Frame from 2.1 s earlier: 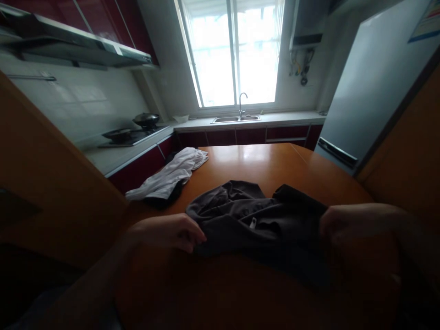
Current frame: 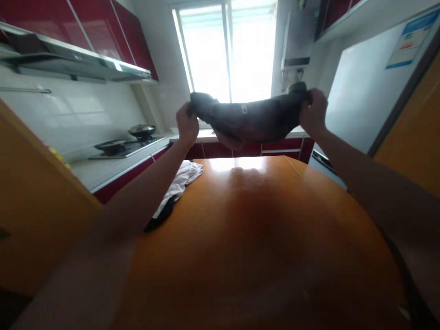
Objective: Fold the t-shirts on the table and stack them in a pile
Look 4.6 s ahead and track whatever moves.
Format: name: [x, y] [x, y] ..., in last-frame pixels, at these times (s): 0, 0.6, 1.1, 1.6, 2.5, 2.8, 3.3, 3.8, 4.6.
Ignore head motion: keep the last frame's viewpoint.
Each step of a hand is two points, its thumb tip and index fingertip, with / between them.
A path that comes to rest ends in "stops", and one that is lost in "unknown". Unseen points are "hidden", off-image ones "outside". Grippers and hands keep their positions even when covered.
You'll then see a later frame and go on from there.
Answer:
dark gray printed t-shirt: [249, 122] [245, 193] [248, 192] [252, 191] [249, 194] [249, 195] [247, 196] [250, 222] [250, 222]
left hand: [197, 112]/[202, 111] [205, 215]/[200, 199] [204, 212]/[203, 207] [192, 199]/[194, 191] unknown

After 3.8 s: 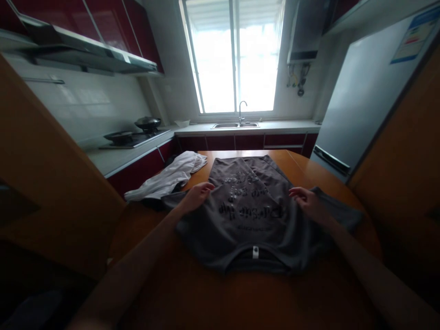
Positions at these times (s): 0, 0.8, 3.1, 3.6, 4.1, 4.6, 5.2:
dark gray printed t-shirt: [249, 206] [249, 206] [250, 227] [250, 215] [250, 212] [249, 215] [250, 210]
left hand: [212, 192]/[215, 190] [192, 218]/[190, 200] [219, 160]/[215, 160] [215, 155]/[212, 154] [216, 151]/[212, 152] [216, 160]/[215, 158] [224, 164]/[220, 161]
right hand: [294, 198]/[289, 193] [316, 214]/[321, 202] unknown

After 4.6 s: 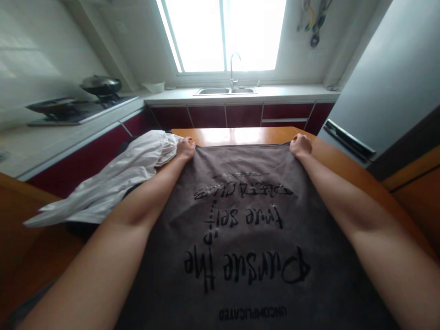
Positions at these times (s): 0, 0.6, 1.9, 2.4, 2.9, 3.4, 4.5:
dark gray printed t-shirt: [244, 244] [244, 234] stops
left hand: [196, 145]/[194, 141] [208, 152]/[203, 145] [232, 151]/[228, 146] [231, 150]/[227, 145] [206, 175]/[207, 161] [185, 288]/[197, 251] outside
right hand: [291, 143]/[291, 141] [276, 147]/[283, 143] [250, 148]/[256, 145] [252, 146]/[257, 143] [288, 165]/[288, 156] [305, 264]/[296, 232] outside

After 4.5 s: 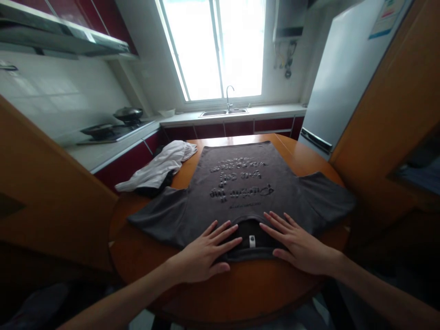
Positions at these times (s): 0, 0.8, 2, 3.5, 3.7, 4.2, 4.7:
left hand: [228, 269]/[243, 242] [233, 206]/[234, 195] [234, 208]/[236, 197] [154, 196]/[157, 195] [157, 200]/[157, 200] [156, 205]/[154, 204] [156, 208]/[152, 208]
right hand: [275, 252]/[261, 227] [273, 206]/[270, 191] [284, 206]/[282, 192] [188, 211]/[180, 199] [186, 214]/[178, 204] [188, 213]/[183, 202] [189, 211]/[184, 202]

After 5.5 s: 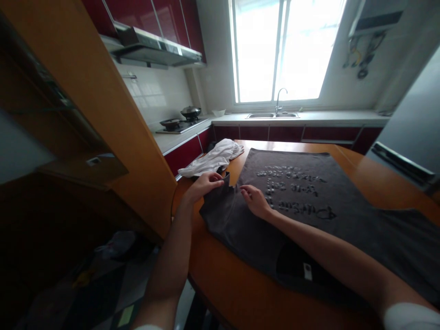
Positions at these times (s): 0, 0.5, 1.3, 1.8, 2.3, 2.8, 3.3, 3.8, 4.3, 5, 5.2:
dark gray printed t-shirt: [293, 204] [293, 202] [294, 197] [294, 202] [296, 203] [297, 200] [295, 212] [298, 211] [296, 205] stops
left hand: [225, 182]/[223, 181] [253, 201]/[255, 197] [227, 174]/[229, 172] [241, 191]/[243, 189] [241, 196]/[243, 194] [239, 186]/[241, 187] [244, 195]/[248, 193] [241, 187]/[245, 187] [236, 184]/[239, 182] [240, 189]/[239, 187] [238, 190]/[238, 186]
right hand: [243, 190]/[239, 189] [254, 179]/[250, 180] [251, 187]/[246, 169] [260, 194]/[259, 180] [260, 191]/[260, 178] [262, 188]/[262, 185] [263, 209]/[258, 199] [263, 192]/[262, 192] [254, 192]/[252, 183] [264, 185]/[265, 177] [266, 187]/[265, 177]

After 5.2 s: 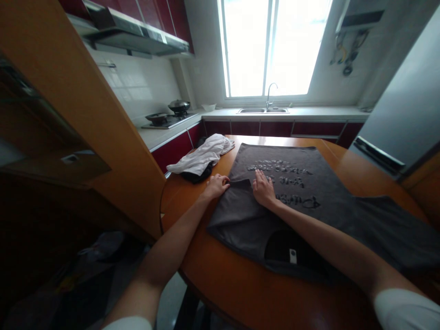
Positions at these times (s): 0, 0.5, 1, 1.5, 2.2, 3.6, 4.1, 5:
left hand: [229, 185]/[229, 182] [232, 179]/[237, 180] [240, 191]/[242, 181] [235, 181]/[236, 171] [237, 188]/[237, 178] stops
right hand: [255, 181]/[255, 171] [243, 190]/[242, 182] [245, 188]/[245, 178] [249, 185]/[246, 174] [232, 213]/[225, 213] [239, 195]/[240, 184] unknown

